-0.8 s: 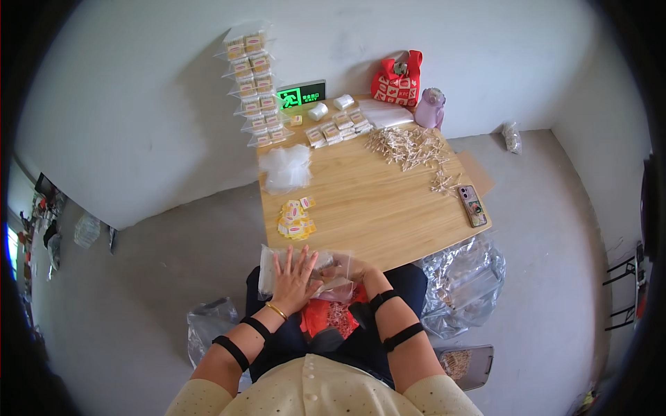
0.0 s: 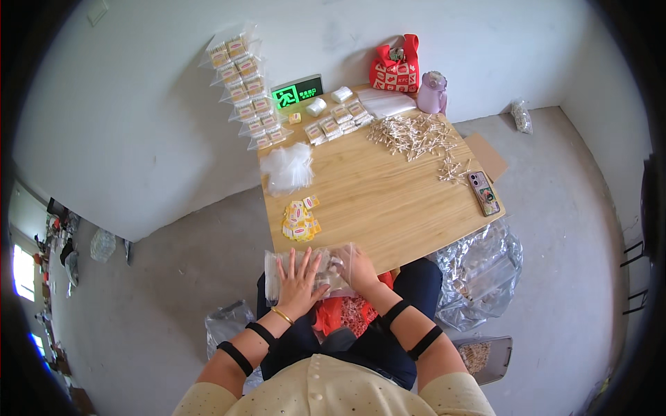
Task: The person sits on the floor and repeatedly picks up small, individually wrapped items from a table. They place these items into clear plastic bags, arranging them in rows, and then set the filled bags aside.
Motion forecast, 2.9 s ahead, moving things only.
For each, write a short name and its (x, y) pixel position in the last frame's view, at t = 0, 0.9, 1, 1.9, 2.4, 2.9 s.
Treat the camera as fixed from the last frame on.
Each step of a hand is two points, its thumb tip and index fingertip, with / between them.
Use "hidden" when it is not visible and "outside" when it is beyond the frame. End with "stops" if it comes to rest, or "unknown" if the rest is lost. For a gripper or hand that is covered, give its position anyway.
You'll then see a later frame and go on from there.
left hand: (329, 286)/(319, 255) (332, 266)/(328, 246) (324, 274)/(322, 250) (329, 290)/(331, 258) (324, 289)/(333, 259) (330, 282)/(331, 252)
right hand: (337, 269)/(335, 253) (318, 279)/(319, 254) (320, 281)/(320, 256) (328, 292)/(320, 288) (333, 298)/(313, 292) (352, 272)/(339, 270)

